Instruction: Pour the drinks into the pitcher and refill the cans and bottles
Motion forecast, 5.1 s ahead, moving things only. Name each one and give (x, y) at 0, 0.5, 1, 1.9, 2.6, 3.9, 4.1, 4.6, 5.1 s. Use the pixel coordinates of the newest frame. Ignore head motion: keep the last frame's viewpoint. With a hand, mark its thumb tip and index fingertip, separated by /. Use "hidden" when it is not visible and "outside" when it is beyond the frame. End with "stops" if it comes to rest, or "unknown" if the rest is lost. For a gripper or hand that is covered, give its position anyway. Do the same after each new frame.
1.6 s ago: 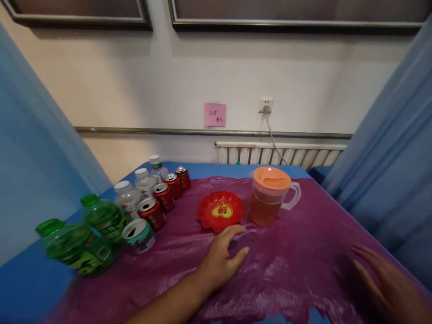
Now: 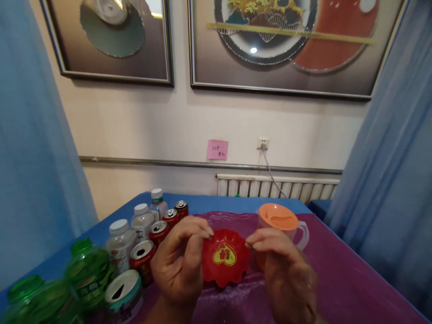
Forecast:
left hand: (197, 230)/(206, 241) (206, 239)/(217, 240) (183, 216)/(202, 234) (188, 202)/(203, 229) (193, 201)/(205, 229) (250, 235)/(250, 241) (256, 244)/(256, 248) (259, 248)/(258, 252) (265, 256)/(262, 258)
right hand: (296, 265)/(255, 251) (283, 264)/(250, 255) (286, 226)/(265, 244) (273, 215)/(260, 240) (273, 214)/(259, 239) (278, 212)/(279, 215) (283, 215)/(285, 219) (283, 213)/(284, 218) (282, 217)/(272, 216)

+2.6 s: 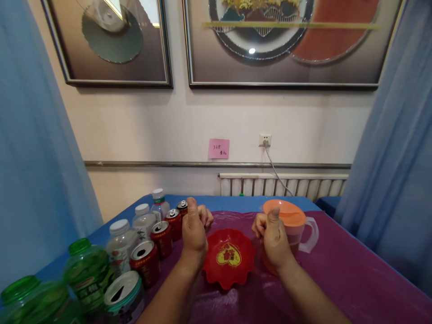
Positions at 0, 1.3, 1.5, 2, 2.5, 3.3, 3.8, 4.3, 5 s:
teal drink can: (125, 298) (125, 298) (125, 298) (125, 298) (125, 298) (125, 298) (125, 298) (134, 301) (179, 284)
left hand: (190, 197)/(204, 226) (253, 233)/(253, 239) (260, 242)/(260, 246) (264, 247)/(263, 251) (270, 255)/(268, 258) (209, 275)/(210, 252) (145, 309)/(139, 282) (144, 303)/(130, 278) (189, 290)/(175, 251)
right hand: (276, 209)/(263, 237) (283, 208)/(284, 212) (289, 211)/(291, 216) (288, 209)/(290, 215) (287, 213)/(277, 212) (291, 241)/(284, 223) outside outside outside/(223, 307)

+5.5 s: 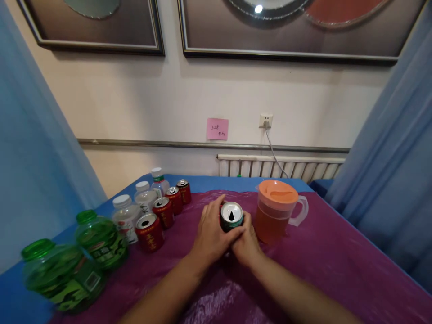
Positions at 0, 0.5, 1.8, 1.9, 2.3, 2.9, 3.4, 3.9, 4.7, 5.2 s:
clear pitcher with orange lid: (275, 212) (275, 212) (277, 211) (277, 211) (275, 205) (261, 210) (264, 213) (265, 218) stops
teal drink can: (232, 219) (227, 224) (220, 216) (221, 217) (222, 219) (221, 220) stops
left hand: (240, 228)/(226, 197) (229, 234)/(225, 212) (225, 224)/(215, 208) (225, 224)/(216, 208) (226, 227)/(217, 209) (224, 229)/(215, 211) (224, 230)/(214, 211) (225, 234)/(217, 214) stops
right hand: (222, 231)/(234, 211) (223, 241)/(229, 216) (304, 198)/(297, 204) (305, 197)/(299, 207) (294, 185)/(301, 199) (274, 179)/(280, 191) (270, 184)/(280, 197) (268, 189)/(279, 201) (265, 191)/(276, 202) (264, 192)/(278, 203)

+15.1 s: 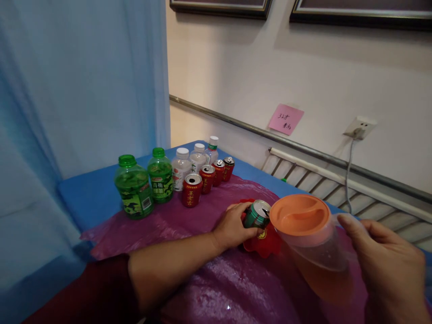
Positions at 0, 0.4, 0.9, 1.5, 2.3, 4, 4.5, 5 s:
clear pitcher with orange lid: (313, 247) (313, 246) (313, 246) (313, 247) (313, 247) (329, 218) (332, 223) (329, 223)
left hand: (261, 234)/(257, 204) (261, 234)/(257, 205) (262, 235)/(258, 205) (263, 235)/(258, 205) (263, 235)/(259, 205) (263, 231)/(259, 205) (265, 221)/(257, 200) (263, 225)/(258, 199)
right hand: (337, 217)/(345, 234) (337, 215)/(343, 232) (336, 217)/(343, 231) (335, 216)/(344, 234) (337, 217)/(343, 233) (368, 213)/(361, 225) (372, 216)/(361, 221) unknown

